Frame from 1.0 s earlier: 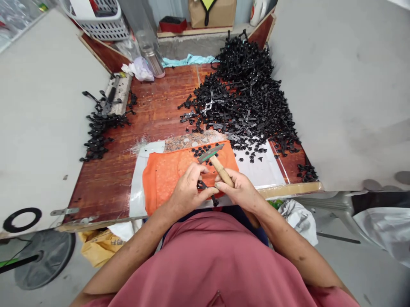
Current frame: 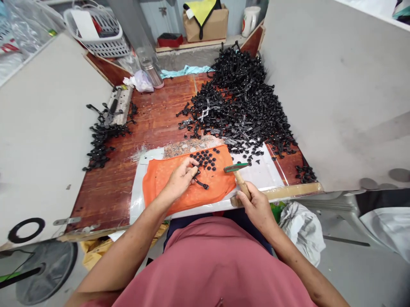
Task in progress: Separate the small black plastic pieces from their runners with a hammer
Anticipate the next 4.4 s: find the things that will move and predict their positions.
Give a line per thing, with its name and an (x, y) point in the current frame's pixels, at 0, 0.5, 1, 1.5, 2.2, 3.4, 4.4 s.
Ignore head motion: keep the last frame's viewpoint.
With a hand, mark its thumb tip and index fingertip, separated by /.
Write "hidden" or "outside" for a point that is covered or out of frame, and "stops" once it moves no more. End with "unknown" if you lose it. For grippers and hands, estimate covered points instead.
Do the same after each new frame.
small hammer with green head and wooden handle: (242, 182) (242, 181) (236, 176) (226, 166) (239, 170) (246, 180) (248, 181)
black plastic runner with round pieces: (197, 180) (205, 180) (206, 179) (206, 179) (183, 167) hidden hidden
left hand: (198, 168)/(198, 167) (203, 169)/(204, 167) (203, 170)/(204, 168) (203, 171)/(204, 168) (179, 154)/(180, 148) (192, 151)/(191, 155) (196, 104)/(194, 106)
right hand: (239, 191)/(238, 192) (239, 190)/(236, 185) (240, 185)/(235, 174) (231, 179)/(224, 162) (244, 180)/(239, 164) (250, 187)/(243, 177) (247, 187)/(243, 178)

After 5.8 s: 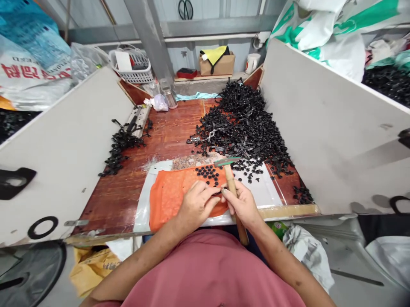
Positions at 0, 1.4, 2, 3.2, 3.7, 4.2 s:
small hammer with green head and wooden handle: (232, 187) (237, 198) (237, 198) (228, 184) (229, 190) (219, 181)
black plastic runner with round pieces: (218, 192) (201, 185) stops
left hand: (216, 195)/(218, 190) (200, 188)/(200, 186) stops
right hand: (223, 189)/(223, 188) (239, 206)/(235, 200) (238, 206)/(235, 200) (233, 194)/(228, 179) (234, 199)/(229, 185) (227, 193)/(220, 176)

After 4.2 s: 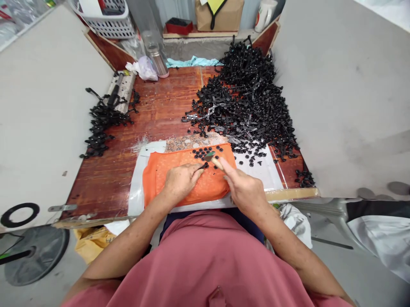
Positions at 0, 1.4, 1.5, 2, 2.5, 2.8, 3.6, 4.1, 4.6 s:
small hammer with green head and wooden handle: (220, 165) (227, 176) (233, 173) (240, 182) (241, 182) (240, 182) (230, 171) (228, 172) (228, 175)
black plastic runner with round pieces: (201, 168) (209, 178) (203, 174) (215, 174) (213, 174) (214, 175) (214, 175) (214, 175) (221, 194)
left hand: (201, 171)/(201, 168) (202, 170)/(206, 170) (199, 167)/(201, 168) (208, 166)/(212, 165) (209, 166)/(209, 167) (211, 167)/(209, 168) (211, 168)/(210, 170) (210, 168)/(210, 169) (222, 195)/(224, 177)
right hand: (229, 178)/(222, 159) (221, 184)/(221, 184) (229, 183)/(227, 183) (241, 191)/(240, 195) (242, 191)/(241, 196) (241, 191)/(239, 195) (240, 181)/(233, 164) (236, 182)/(230, 167) (223, 187)/(222, 182)

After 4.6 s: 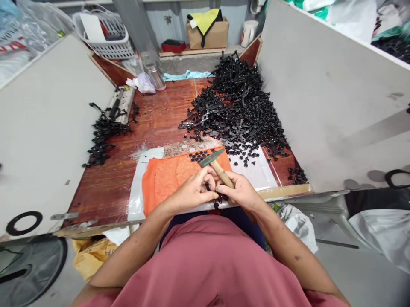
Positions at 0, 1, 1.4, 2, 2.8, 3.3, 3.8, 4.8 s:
small hammer with green head and wooden handle: (222, 174) (237, 178) (237, 179) (237, 179) (210, 161) (211, 164) (247, 134) (237, 160)
black plastic runner with round pieces: (216, 193) (193, 173) (194, 173) (194, 173) (195, 171) (197, 171) (139, 119) hidden
left hand: (217, 194)/(218, 177) (192, 162)/(190, 171) (193, 162)/(193, 170) (193, 162)/(193, 170) (195, 163)/(194, 171) (195, 163)/(195, 170) (102, 95)/(88, 88) (218, 159)/(216, 169)
right hand: (217, 185)/(217, 182) (240, 187)/(235, 181) (239, 187)/(234, 181) (239, 188)/(234, 180) (218, 169)/(210, 153) (218, 173)/(209, 157) (245, 141)/(243, 141) (225, 162)/(227, 163)

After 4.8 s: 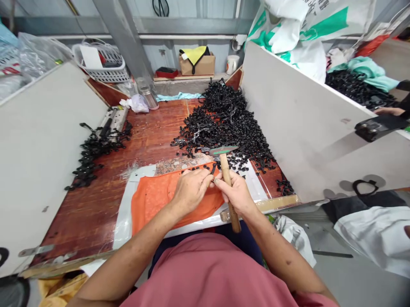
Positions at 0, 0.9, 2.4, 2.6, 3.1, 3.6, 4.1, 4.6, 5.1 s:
small hammer with green head and wooden handle: (227, 177) (214, 193) (212, 182) (200, 173) (195, 176) (195, 171) (201, 181) (196, 185) (200, 187)
black plastic runner with round pieces: (213, 173) (199, 207) (177, 189) (178, 190) (178, 190) (175, 190) (179, 198) (180, 199) (181, 192)
left hand: (210, 176)/(207, 186) (201, 206)/(207, 208) (179, 178)/(172, 189) (179, 178)/(174, 190) (178, 178)/(174, 190) (176, 178)/(170, 190) (181, 186)/(176, 198) (182, 187)/(178, 199) (177, 181)/(178, 187)
right hand: (215, 179)/(218, 180) (207, 207)/(207, 204) (217, 191)/(211, 179) (207, 181)/(199, 165) (203, 183)/(195, 169) (203, 179)/(195, 163) (210, 190)/(199, 174) (205, 191)/(197, 176) (195, 197)/(194, 192)

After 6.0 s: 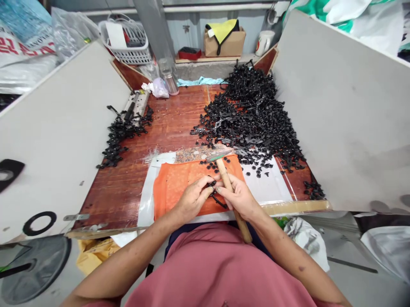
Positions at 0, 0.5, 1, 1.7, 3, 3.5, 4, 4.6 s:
small hammer with green head and wooden handle: (227, 182) (235, 186) (236, 185) (224, 168) (213, 163) (246, 184) (232, 195) (231, 195)
black plastic runner with round pieces: (216, 193) (194, 166) (197, 168) (196, 169) (199, 173) (194, 174) (198, 171) (194, 168)
left hand: (212, 189)/(215, 188) (195, 155)/(193, 160) (197, 157)/(196, 160) (195, 159)/(197, 160) (199, 176)/(200, 178) (192, 182)/(196, 184) (197, 160)/(194, 167) (195, 162)/(194, 166)
right hand: (215, 188)/(214, 180) (231, 195)/(228, 190) (232, 192)/(229, 188) (231, 177)/(223, 160) (218, 167)/(209, 154) (251, 193)/(245, 176) (235, 202)/(227, 187) (235, 201)/(228, 187)

